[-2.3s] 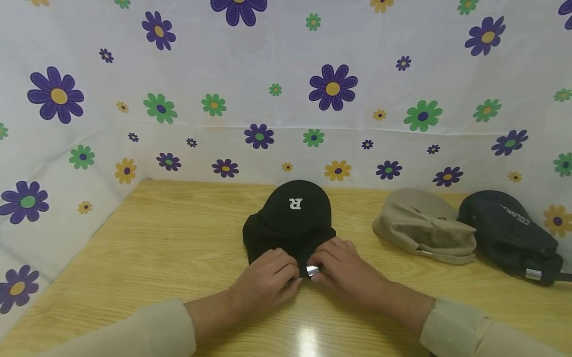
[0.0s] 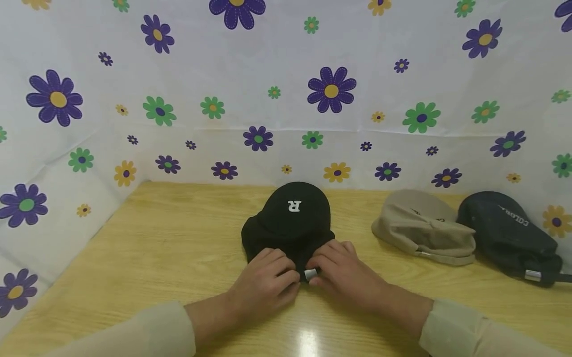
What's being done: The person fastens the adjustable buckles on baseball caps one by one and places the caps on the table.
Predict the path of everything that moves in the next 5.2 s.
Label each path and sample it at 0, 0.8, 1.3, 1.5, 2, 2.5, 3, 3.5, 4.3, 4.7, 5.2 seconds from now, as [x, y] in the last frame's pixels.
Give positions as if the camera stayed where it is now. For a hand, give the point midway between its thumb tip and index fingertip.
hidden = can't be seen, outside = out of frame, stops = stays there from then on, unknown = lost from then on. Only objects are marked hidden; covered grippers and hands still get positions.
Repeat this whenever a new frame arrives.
right hand: [300, 269] [302, 265] [307, 268] [305, 270] [300, 275] [298, 280] [302, 272] [308, 271] [313, 270] [317, 270] [320, 269]

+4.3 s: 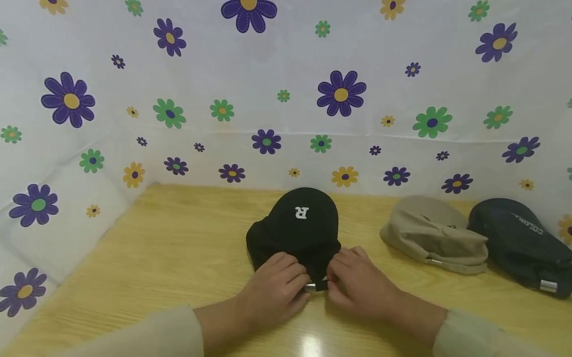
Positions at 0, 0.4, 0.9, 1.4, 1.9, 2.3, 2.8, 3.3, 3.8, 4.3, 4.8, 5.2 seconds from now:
right hand: [321, 275] [325, 275] [328, 274] [312, 281] [316, 280] [320, 279] [325, 278] [328, 275] [310, 281] [315, 281] [321, 280] [324, 280]

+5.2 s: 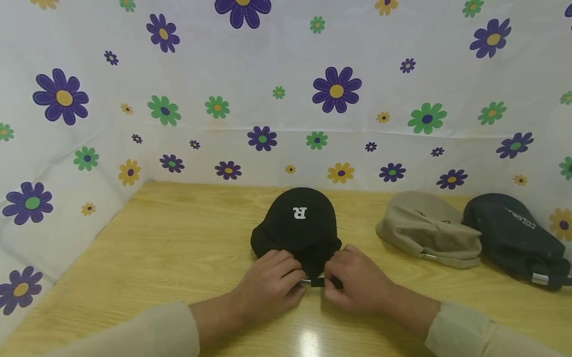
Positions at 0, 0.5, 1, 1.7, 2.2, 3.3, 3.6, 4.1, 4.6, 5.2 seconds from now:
right hand: [319, 276] [312, 275] [307, 277] [312, 277] [315, 276] [302, 267] [297, 273] [298, 278] [300, 276] [307, 266]

